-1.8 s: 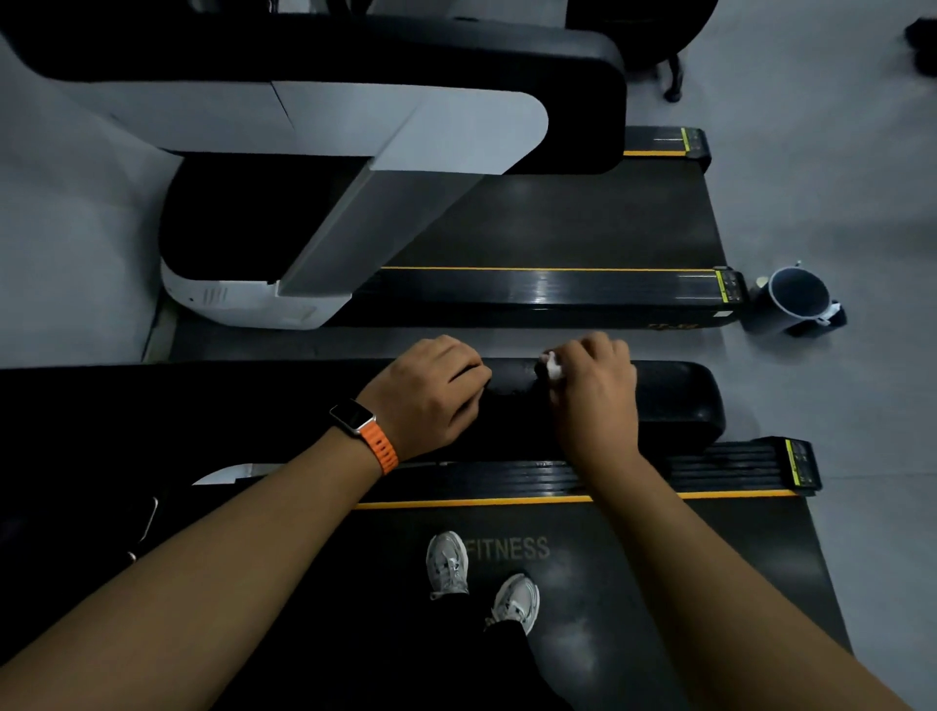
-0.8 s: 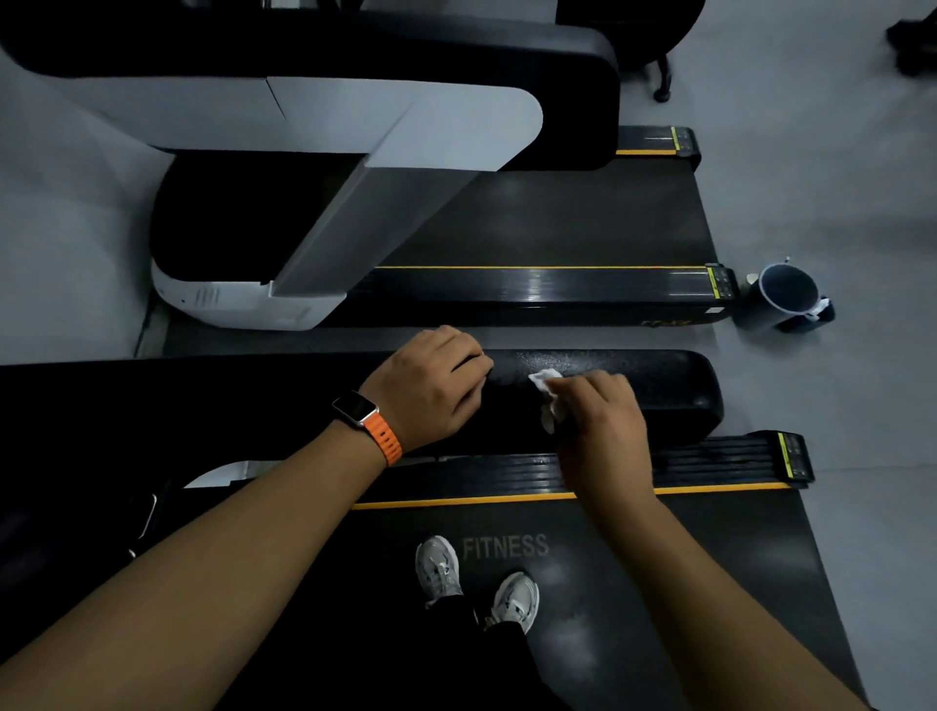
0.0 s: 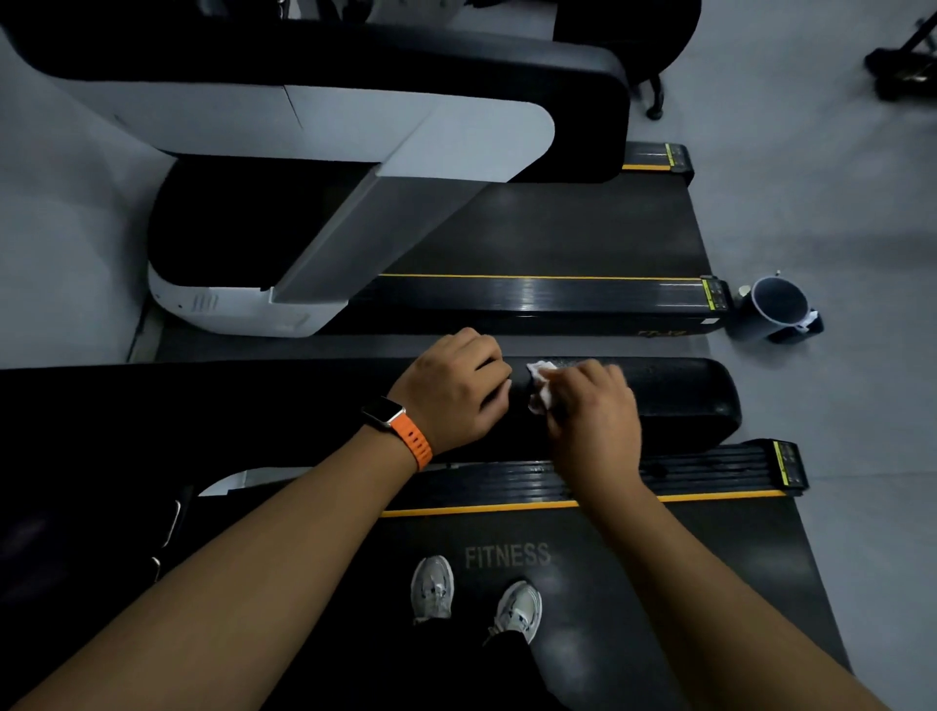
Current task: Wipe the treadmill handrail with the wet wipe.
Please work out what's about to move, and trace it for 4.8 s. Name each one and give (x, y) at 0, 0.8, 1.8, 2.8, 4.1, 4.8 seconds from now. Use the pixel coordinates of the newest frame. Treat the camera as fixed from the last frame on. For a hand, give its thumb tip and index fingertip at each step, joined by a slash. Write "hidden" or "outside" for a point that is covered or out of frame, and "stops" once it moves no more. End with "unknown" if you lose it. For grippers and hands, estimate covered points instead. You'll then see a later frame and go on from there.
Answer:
white wet wipe: (542, 381) (509, 378) (465, 410) (462, 355) (415, 407) (424, 366)
left hand: (506, 379)/(500, 374) (474, 388)/(473, 372) (454, 378)/(452, 374) (438, 380)/(435, 376) (391, 387)/(396, 374) (363, 381)/(368, 369)
right hand: (544, 407)/(541, 380) (527, 418)/(524, 368) (491, 434)/(490, 410) (470, 381)/(470, 355) (437, 432)/(433, 411) (432, 400)/(429, 361)

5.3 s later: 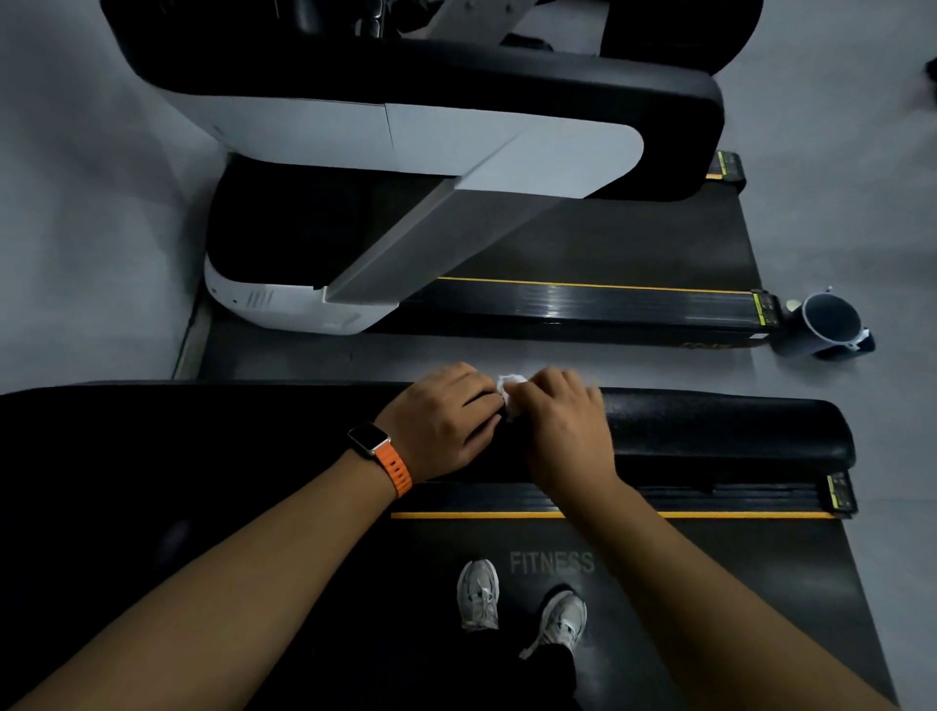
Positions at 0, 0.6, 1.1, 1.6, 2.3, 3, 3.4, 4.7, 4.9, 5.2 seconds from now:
white wet wipe: (508, 390) (521, 423) (492, 425) (492, 391) (458, 423) (419, 428) (438, 386) (397, 435) (418, 445) (398, 436)
left hand: (495, 415)/(496, 399) (482, 415)/(479, 409) (458, 408)/(459, 400) (451, 412)/(451, 399) (445, 414)/(444, 405) (406, 413)/(409, 397) (405, 411)/(406, 401) (384, 411)/(384, 402) (380, 413)/(382, 401) (356, 417)/(360, 403)
right hand: (527, 414)/(524, 389) (521, 454)/(523, 421) (502, 454)/(502, 421) (495, 419)/(492, 392) (476, 449)/(474, 420) (436, 452)/(429, 424) (448, 404)/(447, 384) (404, 453)/(408, 446) (426, 456)/(427, 443) (401, 445)/(403, 432)

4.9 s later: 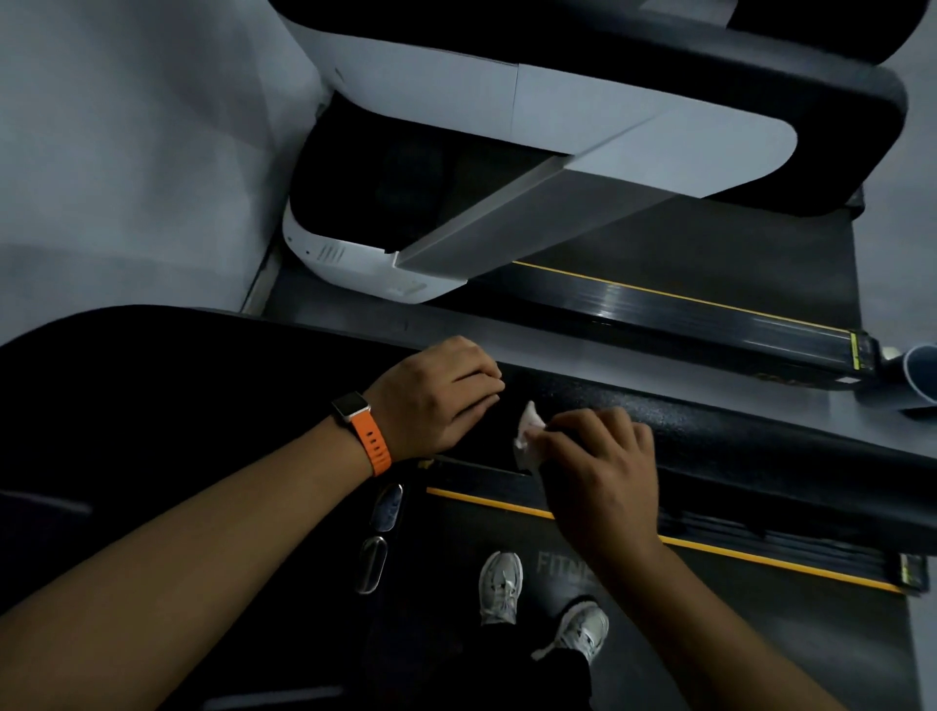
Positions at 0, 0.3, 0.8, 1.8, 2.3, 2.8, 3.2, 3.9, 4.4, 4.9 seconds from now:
white wet wipe: (527, 434) (506, 421) (492, 361) (456, 387) (477, 424) (517, 381) (520, 396) (492, 380) (504, 385) (503, 391)
left hand: (491, 393)/(493, 380) (466, 392)/(470, 378) (461, 389)/(464, 377) (434, 396)/(440, 383) (433, 382)/(438, 372) (424, 384)/(439, 367) (424, 381)/(434, 369) (438, 393)/(449, 372) (473, 396)/(474, 389) (473, 397)/(476, 389)
right hand: (536, 448)/(537, 434) (510, 431)/(513, 417) (508, 381)/(513, 373) (474, 415)/(472, 394) (497, 437)/(485, 408) (521, 424)/(521, 366) (543, 444)/(535, 389) (512, 419)/(508, 367) (512, 421)/(515, 370) (523, 430)/(525, 380)

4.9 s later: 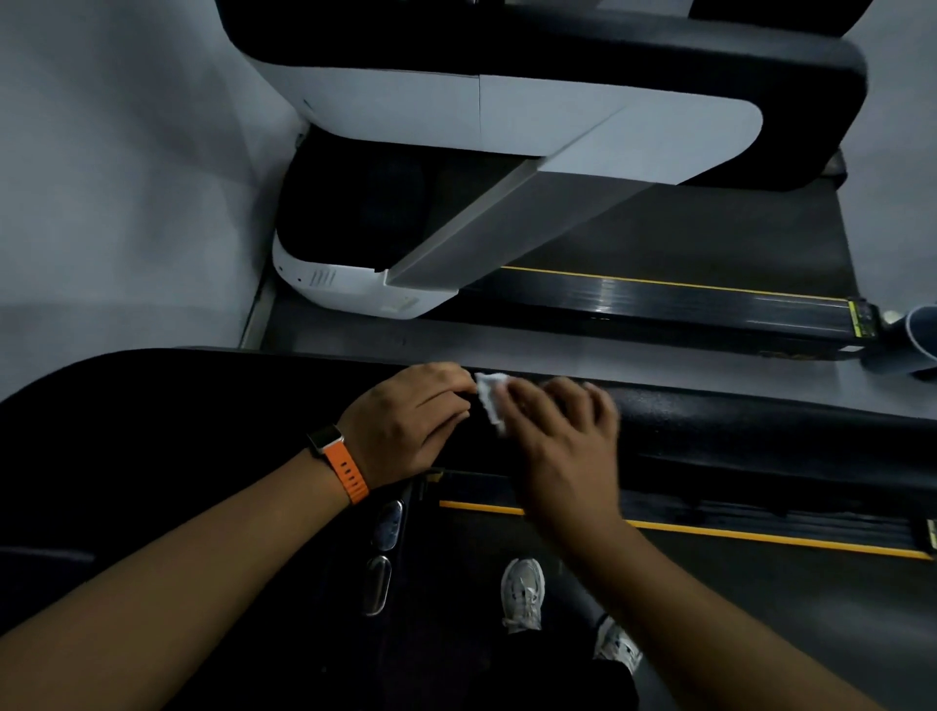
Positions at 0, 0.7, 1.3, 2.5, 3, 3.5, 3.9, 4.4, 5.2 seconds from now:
white wet wipe: (490, 397) (537, 396) (630, 403) (678, 402) (697, 395) (692, 390) (773, 396) (768, 388) (922, 414)
left hand: (461, 406)/(463, 398) (505, 408)/(516, 395) (529, 404)/(534, 393) (632, 432)/(641, 417) (635, 434)/(645, 418) (653, 436)/(665, 414) (690, 434)/(708, 416) (739, 435)/(747, 417) (815, 440)/(827, 427)
right hand: (514, 434)/(512, 384) (563, 437)/(564, 380) (637, 439)/(644, 387) (680, 454)/(680, 416) (708, 437)/(711, 406) (710, 434)/(704, 401) (768, 438)/(772, 401) (775, 440)/(778, 399) (928, 451)/(935, 426)

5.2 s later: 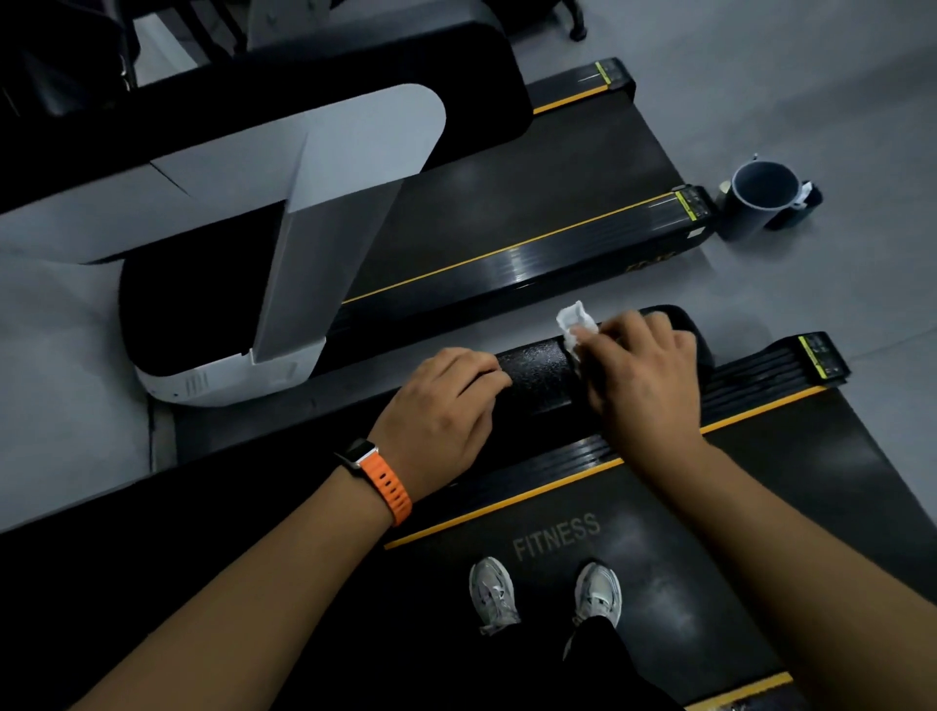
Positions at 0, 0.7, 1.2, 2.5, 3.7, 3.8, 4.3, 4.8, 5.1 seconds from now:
white wet wipe: (575, 325) (542, 328) (635, 310) (698, 339) hidden hidden hidden hidden hidden
left hand: (483, 396)/(497, 377) (529, 380)/(540, 362) (592, 357)/(601, 341) (684, 334)/(687, 330) unknown
right hand: (591, 357)/(591, 332) (570, 359)/(565, 333) (652, 324)/(644, 314) (703, 334)/(690, 332) unknown

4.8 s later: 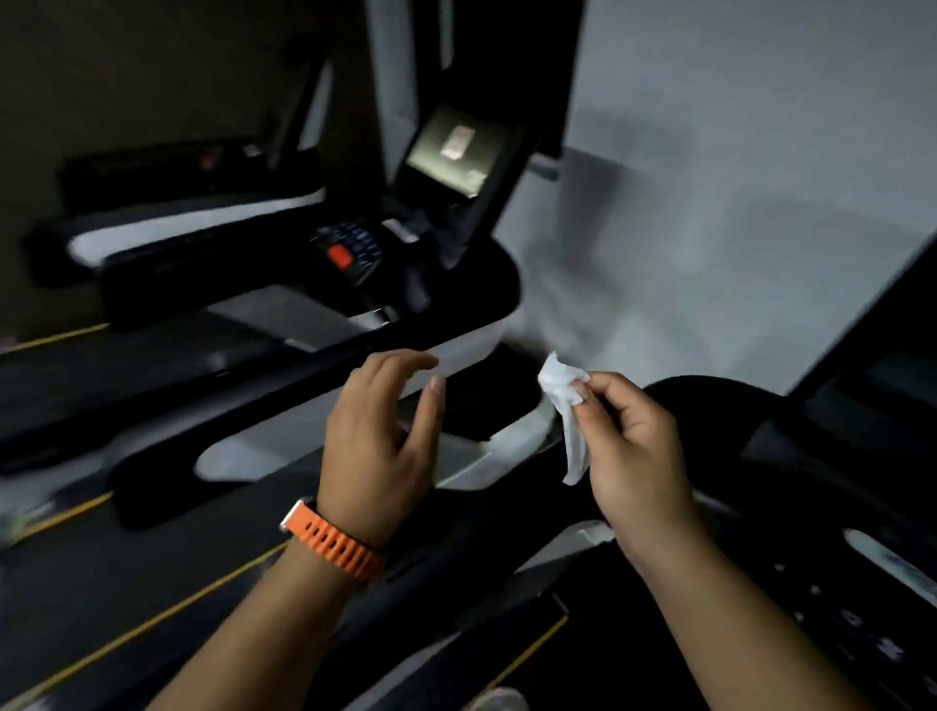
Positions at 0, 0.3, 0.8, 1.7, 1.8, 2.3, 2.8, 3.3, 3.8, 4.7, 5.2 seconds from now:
white wet wipe: (564, 399) (438, 514) (266, 619) (257, 643) (243, 652) (245, 687) (247, 705) (284, 688) (296, 675) (285, 624) (314, 630)
left hand: (435, 380)/(436, 366) (231, 534)/(241, 507) outside (226, 699)/(228, 688) (230, 696)/(233, 681) (231, 700)/(227, 689) (230, 703)/(232, 685) (225, 709)/(228, 687) (262, 677)/(262, 666) stops
right hand: (572, 392)/(553, 391) (443, 501)/(423, 499) (273, 602)/(254, 605) (258, 648)/(264, 647) (255, 653)/(260, 651) (255, 691)/(257, 689) (259, 703)/(259, 701) (288, 690)/(285, 692) (292, 675)/(294, 671) (299, 619)/(306, 616) (315, 641)/(318, 639)

